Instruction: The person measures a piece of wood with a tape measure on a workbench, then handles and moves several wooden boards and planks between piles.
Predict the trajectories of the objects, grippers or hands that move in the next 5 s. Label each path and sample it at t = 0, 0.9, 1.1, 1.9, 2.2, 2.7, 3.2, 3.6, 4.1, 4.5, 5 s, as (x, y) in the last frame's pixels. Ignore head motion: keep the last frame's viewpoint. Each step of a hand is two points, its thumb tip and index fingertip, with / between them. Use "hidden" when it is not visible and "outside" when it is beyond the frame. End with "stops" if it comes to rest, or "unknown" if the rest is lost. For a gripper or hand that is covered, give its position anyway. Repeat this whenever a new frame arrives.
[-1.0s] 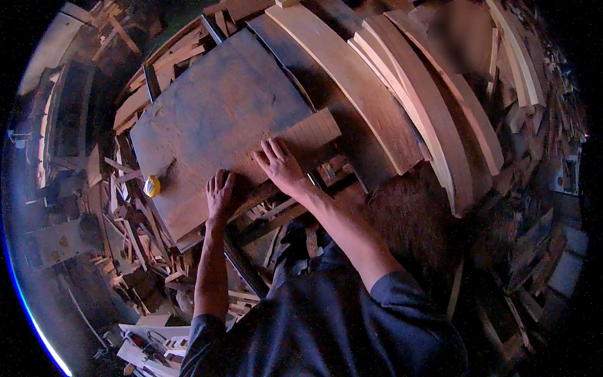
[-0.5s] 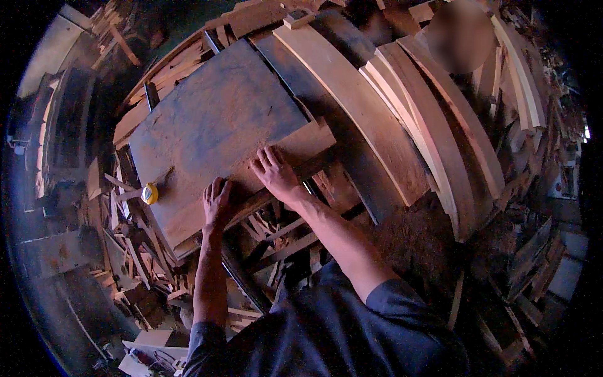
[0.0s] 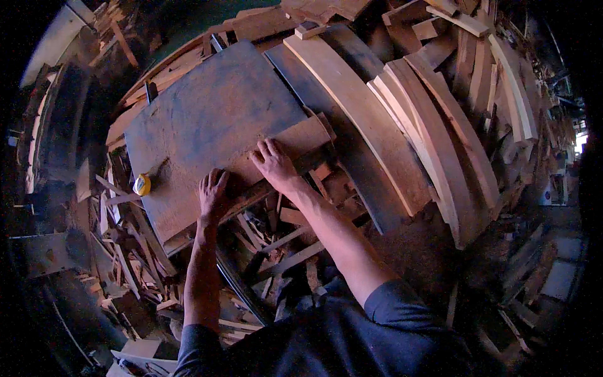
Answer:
flat brown wooden plank: (241, 175) (295, 266) (300, 266) (250, 212) (298, 246) (306, 257) (311, 257) (305, 260) (304, 260) (295, 254) (266, 237)
metal sliding saw table: (213, 123) (251, 196) (250, 214) (250, 214) (250, 214) (250, 214) (250, 214) (250, 214) (250, 214) (246, 194) (222, 173)
left hand: (240, 196)/(230, 175) (290, 284)/(281, 264) (293, 289)/(285, 267) (297, 285)/(272, 260) (292, 296)/(286, 281) (299, 269)/(296, 255) (307, 269)/(304, 255) (304, 273)/(301, 260) (300, 275)/(298, 259) (288, 272)/(277, 256) (259, 257)/(248, 244)
right hand: (266, 167)/(257, 154) (327, 272)/(324, 253) (331, 284)/(330, 267) (309, 254)/(299, 203) (330, 253)/(311, 222) (345, 249)/(322, 224) (356, 247)/(328, 221) (351, 256)/(322, 230) (346, 255)/(325, 230) (325, 248)/(310, 231) (288, 232)/(278, 215)

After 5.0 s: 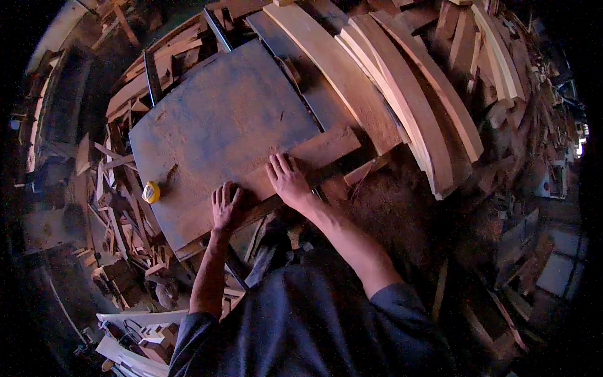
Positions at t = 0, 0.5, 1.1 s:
flat brown wooden plank: (258, 186) (247, 172) (240, 161)
metal sliding saw table: (221, 130) (213, 112) (208, 103)
left hand: (250, 206)/(241, 191) (239, 192)/(232, 177) (235, 182)/(226, 166)
right hand: (278, 182)/(271, 164) (266, 167)/(260, 151) (261, 156)/(256, 140)

